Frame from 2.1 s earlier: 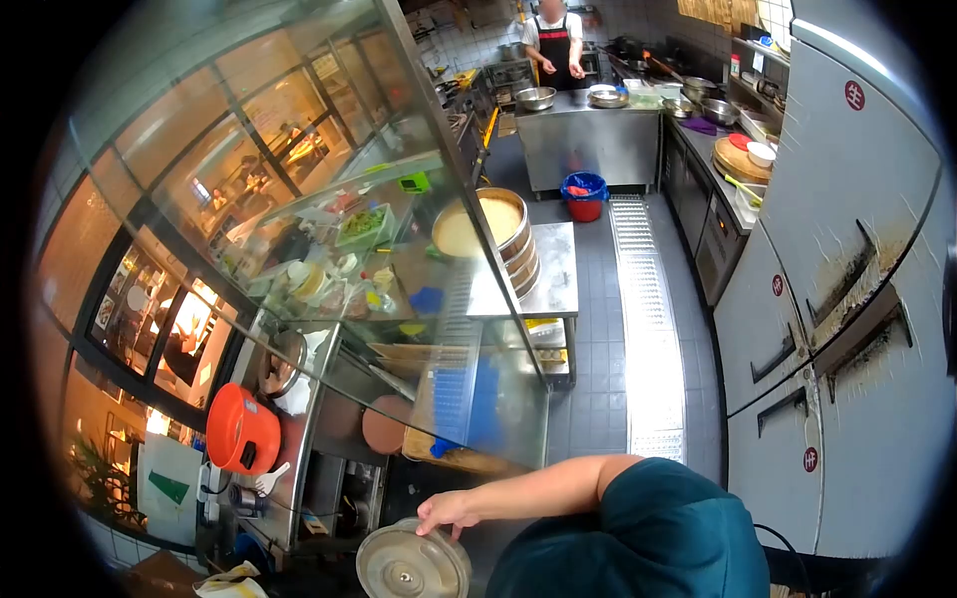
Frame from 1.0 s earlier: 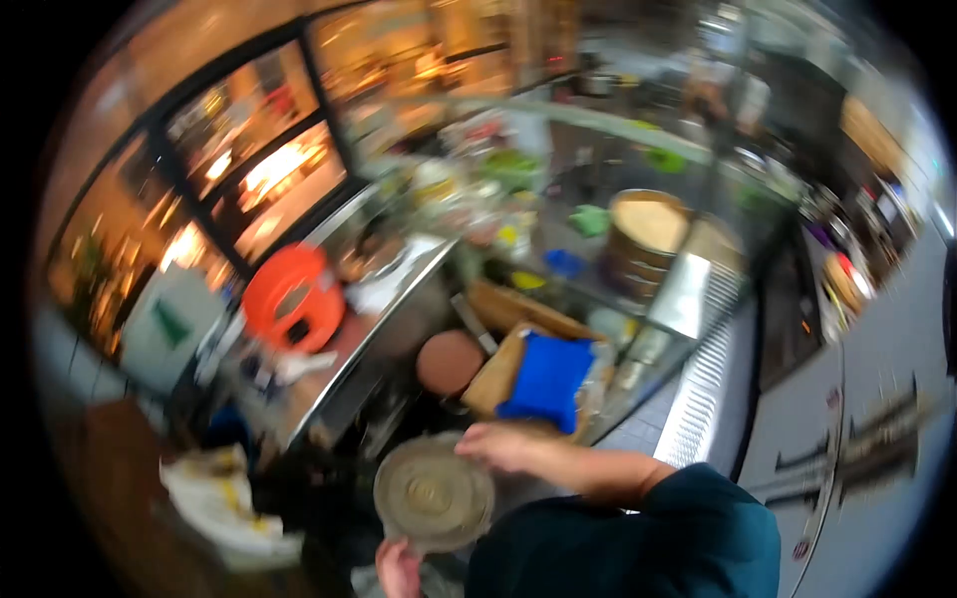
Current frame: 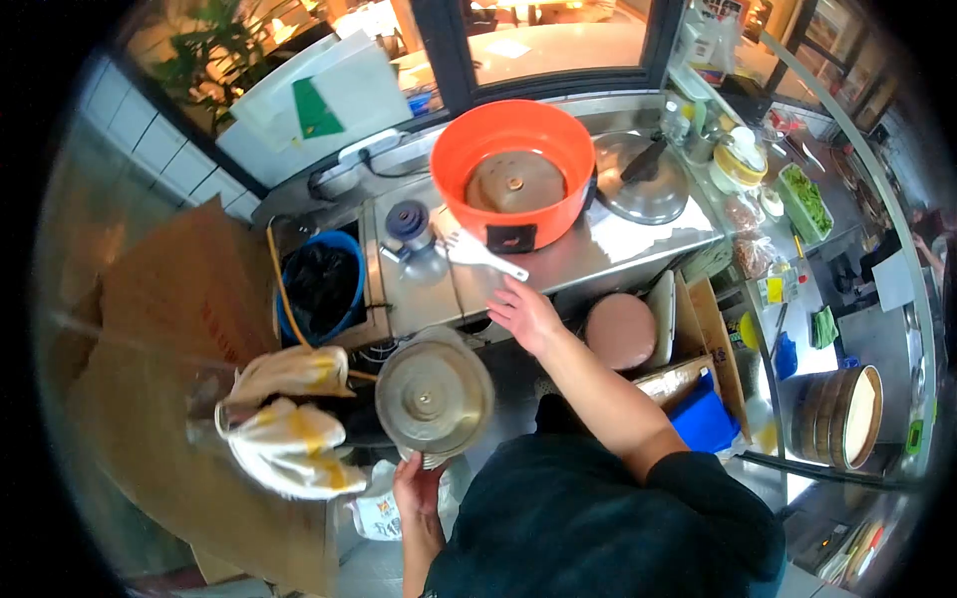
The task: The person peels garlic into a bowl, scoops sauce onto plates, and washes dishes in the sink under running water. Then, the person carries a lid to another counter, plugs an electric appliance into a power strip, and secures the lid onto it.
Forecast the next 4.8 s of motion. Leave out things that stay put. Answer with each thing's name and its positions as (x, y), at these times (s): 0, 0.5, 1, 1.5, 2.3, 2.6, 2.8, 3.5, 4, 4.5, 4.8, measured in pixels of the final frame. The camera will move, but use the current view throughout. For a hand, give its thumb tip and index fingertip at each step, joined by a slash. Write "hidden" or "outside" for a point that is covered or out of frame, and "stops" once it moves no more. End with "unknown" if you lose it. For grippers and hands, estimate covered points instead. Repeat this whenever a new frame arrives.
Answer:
round chopper bowl with translucent lid: (432, 396) (394, 318) (374, 320) (383, 338) (361, 319) (333, 286) (350, 263) (389, 256) stops
blue and steel chopper motor: (411, 229) (411, 229) (411, 229) (411, 229) (415, 228) (433, 231) (475, 267) (536, 226) (661, 82) (807, 113) (760, 153)
large orange pot: (513, 175) (523, 160) (534, 162) stops
black power cord with plug: (380, 306) (380, 306) (380, 306) (380, 306) (380, 306) (380, 306) (380, 306) (380, 306) (380, 306) (408, 335) (390, 342)
left hand: (415, 453)/(418, 439) (391, 378)/(390, 367) (371, 376)/(372, 366) (382, 395)/(384, 390) (373, 379)/(372, 368) (343, 346)/(344, 334) (352, 314)/(354, 308) (386, 308)/(385, 308) (470, 342)/(478, 353) (391, 328)/(400, 325) (378, 336)/(382, 331)
right hand: (510, 276)/(503, 280) (549, 214)/(538, 228) (503, 288)/(506, 290) (372, 259)/(365, 254) (405, 215)/(408, 214) (439, 222)/(443, 215) (487, 258)/(492, 246) (576, 210)/(566, 181) (705, 51)/(645, 31) (806, 91)/(760, 72) (807, 130)/(760, 116)

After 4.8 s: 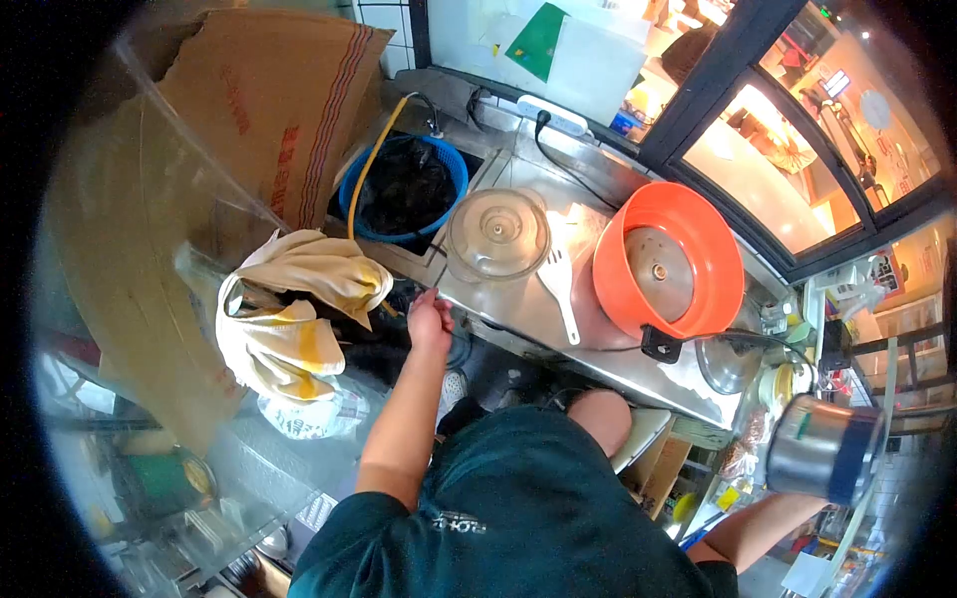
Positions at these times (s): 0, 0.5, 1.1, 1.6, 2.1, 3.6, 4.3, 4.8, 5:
blue and steel chopper motor: (824, 450) (610, 288) (501, 205) (506, 207) (518, 204) (511, 201) (517, 216) (527, 213) (527, 213)
black power cord with plug: (432, 299) outside (406, 150) (439, 210) (446, 215) (453, 209) (459, 208) (478, 170) (490, 140)
left hand: (431, 290)/(438, 289) (459, 1)/(471, 3) (425, 141)/(435, 149) (461, 206)/(461, 208) (471, 215)/(470, 215) (459, 216)/(461, 218) (467, 216)/(462, 221) (468, 183)/(471, 182) (487, 150)/(491, 147)
right hand: (858, 473)/(848, 434) (678, 282)/(659, 291) (536, 209)/(533, 220) (527, 221)/(538, 222) (551, 204)/(551, 208) (551, 201)/(544, 215) (547, 234)/(543, 240) (577, 245)/(589, 229) (590, 194)/(587, 197)

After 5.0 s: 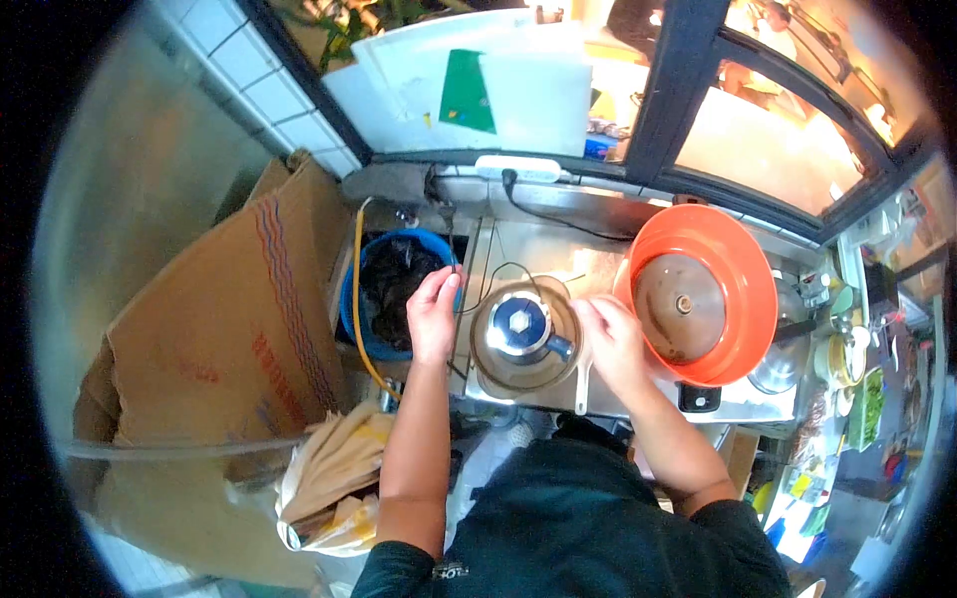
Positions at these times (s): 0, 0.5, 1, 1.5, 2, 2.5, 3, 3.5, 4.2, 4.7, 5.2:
black power cord with plug: (453, 263) (518, 217) (494, 206) (487, 178) stops
left hand: (453, 277)/(457, 268) (499, 254)/(497, 245) (487, 207)/(493, 211) (485, 182)/(490, 188) (488, 176)/(491, 184) (492, 174)/(491, 180) (472, 168)/(475, 182) (434, 341)/(426, 335) (533, 357)/(514, 310) stops
right hand: (578, 306)/(577, 303) (509, 233)/(509, 248) (513, 237)/(521, 226) (589, 200)/(597, 184) (585, 199)/(592, 183) (590, 199)/(598, 183) (549, 177)/(549, 156) (544, 177)/(547, 160) (545, 349)/(556, 310) stops

